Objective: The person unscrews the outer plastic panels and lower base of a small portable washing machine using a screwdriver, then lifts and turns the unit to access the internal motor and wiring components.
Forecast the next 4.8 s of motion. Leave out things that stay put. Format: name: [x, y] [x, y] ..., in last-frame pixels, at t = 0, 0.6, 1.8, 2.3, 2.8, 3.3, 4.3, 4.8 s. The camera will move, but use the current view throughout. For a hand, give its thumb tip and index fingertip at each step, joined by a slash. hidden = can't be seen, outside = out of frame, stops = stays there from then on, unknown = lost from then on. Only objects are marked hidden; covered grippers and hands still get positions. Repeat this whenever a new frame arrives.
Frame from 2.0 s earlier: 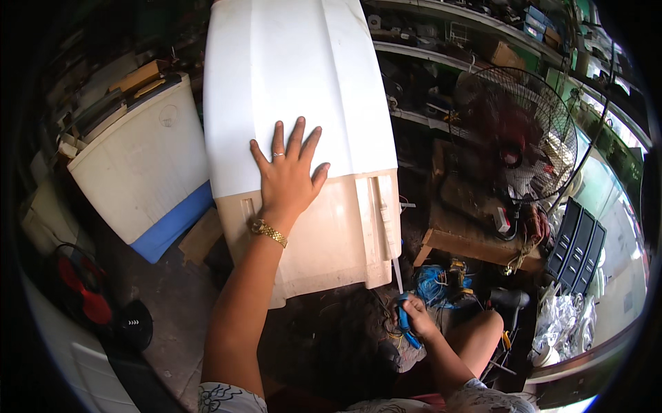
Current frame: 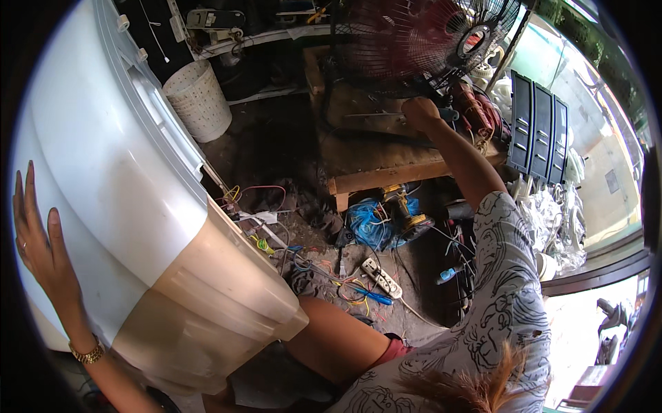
long screwdriver with blue and black handle: [405, 114] [368, 109] [363, 148] [363, 148] [363, 148] [374, 137] [298, 332] [298, 345]
left hand: [50, 212]/[35, 173] [53, 217]/[32, 175] [59, 227]/[38, 187] [59, 230]/[39, 190] [274, 321]/[283, 278] [313, 339]/[322, 307] [154, 368]/[150, 356] [157, 383]/[152, 377]
right hand: [408, 114]/[407, 113] [374, 110]/[374, 111] [410, 120]/[410, 119] [387, 119]/[388, 119] [362, 183]/[363, 179] [399, 152]/[397, 132] [365, 376]/[352, 362] [365, 390]/[350, 378]

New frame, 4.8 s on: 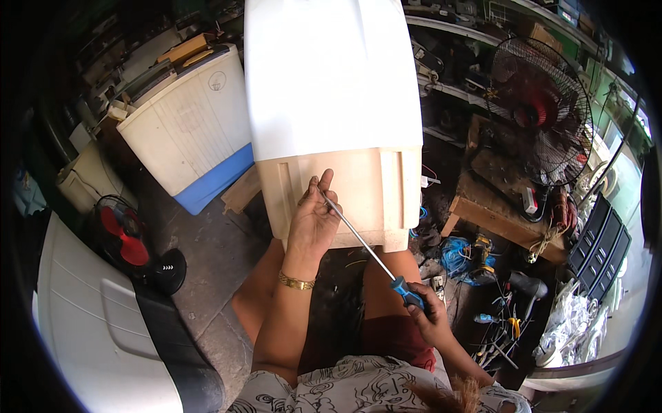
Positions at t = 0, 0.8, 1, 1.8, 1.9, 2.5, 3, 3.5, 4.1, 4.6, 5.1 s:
long screwdriver with blue and black handle: [382, 264] [357, 232] [352, 159] [355, 18] [354, 19] [352, 17] [357, 15] [343, 12] [342, 15] [352, 17] [355, 18]
left hand: [311, 187]/[316, 181] [300, 135]/[315, 126] [294, 96]/[319, 99] [266, 248]/[271, 245] [266, 251]/[271, 248] [274, 260]/[277, 255] [279, 259]/[280, 253] [329, 40]/[331, 51] [361, 27]/[354, 44] [366, 29]/[358, 46] [362, 41]/[349, 39]
right hand: [410, 307]/[411, 289] [382, 285]/[379, 269] [373, 216]/[371, 203] [356, 38]/[359, 40] [354, 39]/[358, 41] [352, 35]/[362, 36] [377, 40]/[364, 42] [363, 46]/[339, 48] [361, 46]/[344, 52] [371, 49]/[359, 53] [371, 50]/[358, 64]

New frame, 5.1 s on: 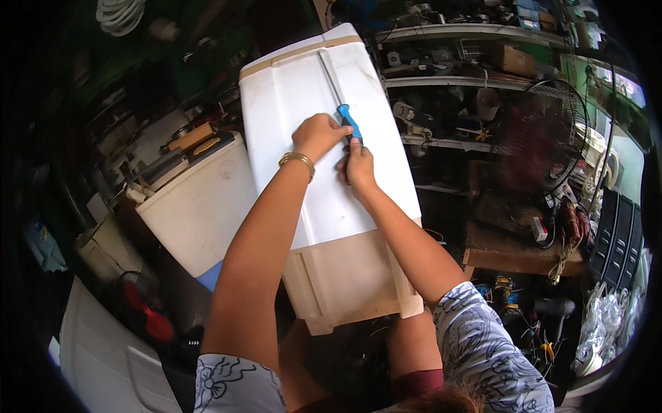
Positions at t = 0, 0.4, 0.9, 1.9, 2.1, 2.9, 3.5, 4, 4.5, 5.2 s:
long screwdriver with blue and black handle: [340, 103] [341, 105] [338, 106] [325, 103] [341, 100] [331, 100] [331, 98] [332, 102] [343, 129] [355, 304]
left hand: [350, 129]/[338, 129] [341, 137]/[345, 135] [339, 132]/[350, 127] [278, 178]/[271, 164] [250, 276]/[247, 279] [249, 368]/[252, 364] [333, 290]/[337, 286] [333, 292]/[335, 286] [306, 281]/[306, 279] [263, 247]/[272, 249]
right hand: [359, 137]/[350, 152] [368, 139]/[356, 155] [358, 137]/[353, 147] [346, 131]/[329, 141] [343, 122]/[349, 126] [353, 113]/[336, 127] [343, 114]/[333, 126] [340, 113]/[338, 118] [359, 146]/[347, 161] [392, 331]/[385, 318]

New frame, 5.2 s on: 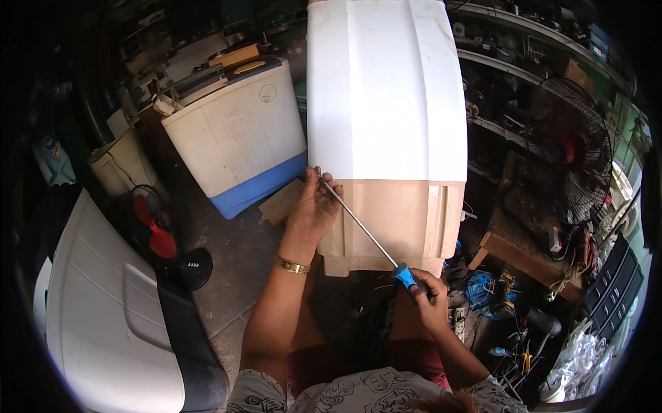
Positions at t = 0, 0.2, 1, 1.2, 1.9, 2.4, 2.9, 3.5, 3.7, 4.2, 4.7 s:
long screwdriver with blue and black handle: [384, 252] [383, 251] [378, 237] [369, 188] [368, 56] [366, 51] [365, 51] [363, 49] [359, 48] [357, 50] [349, 52]
left hand: [307, 170]/[317, 174] [312, 170]/[322, 174] [327, 137]/[335, 144] [336, 83]/[345, 89] [353, 148]/[352, 137] [350, 147]/[349, 138] [349, 147]/[349, 139] [346, 99]/[360, 106] [352, 88]/[368, 97] [365, 93]/[353, 88] [352, 83]/[362, 94]
right hand: [413, 288]/[410, 273] [413, 287]/[411, 272] [400, 276]/[397, 268] [384, 232]/[384, 222] [369, 73]/[373, 78] [367, 66]/[372, 71] [366, 67]/[371, 72] [369, 59]/[365, 74] [368, 58]/[365, 75] [358, 73]/[379, 74] [358, 69]/[360, 69]

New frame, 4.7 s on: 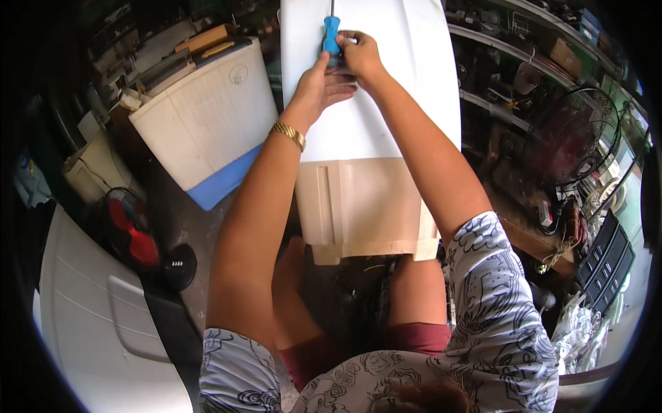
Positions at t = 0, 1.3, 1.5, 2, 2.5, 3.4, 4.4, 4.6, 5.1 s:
long screwdriver with blue and black handle: [332, 18] [351, 9] [346, 10] [355, 11] [348, 9] [350, 9] [337, 15] [346, 8] [336, 9]
left hand: [337, 51]/[347, 63] [326, 172]/[295, 152] [323, 173]/[292, 153] [324, 175]/[292, 154] [326, 174]/[294, 154] [328, 177]/[294, 156] [323, 181]/[288, 161] [329, 179]/[294, 158] [329, 184]/[299, 172]
right hand: [342, 36]/[343, 36] [374, 38]/[357, 38] [364, 39]/[356, 43] [368, 48]/[352, 45] [365, 44]/[344, 45] [364, 23]/[349, 30] [342, 30]/[355, 33] [351, 18]/[341, 28] [349, 18]/[341, 25]

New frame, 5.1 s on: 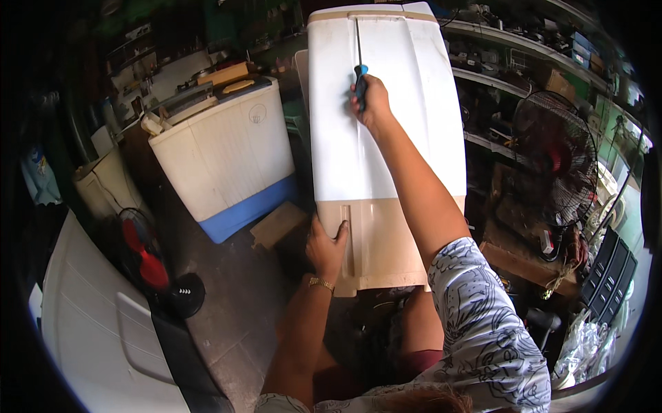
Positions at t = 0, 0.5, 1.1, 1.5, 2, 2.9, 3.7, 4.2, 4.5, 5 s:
white and beige portable washing machine: [387, 145] [387, 145] [387, 145] [387, 145] [387, 145] [395, 164] [379, 157] [373, 217] [362, 219] [333, 205]
long screwdriver with blue and black handle: [360, 65] [363, 67] [361, 68] [368, 66] [367, 57] [476, 221] [480, 221] [457, 188] [443, 170] [420, 142]
left hand: [350, 225]/[322, 213] [348, 228]/[319, 215] [348, 229]/[320, 216] [346, 231]/[319, 218] [346, 235]/[321, 220] [334, 269]/[351, 269] [347, 278]/[366, 267] [369, 337]/[397, 330] [397, 352]/[414, 347] [358, 304]/[388, 299]
right hand: [371, 74]/[364, 80] [364, 77]/[371, 74] [372, 69]/[375, 76] [372, 68]/[373, 73] [377, 53]/[353, 60] [458, 247]/[472, 238] [467, 227]/[475, 203] [482, 237]/[484, 200] [483, 212]/[477, 179] [425, 160]/[429, 144]

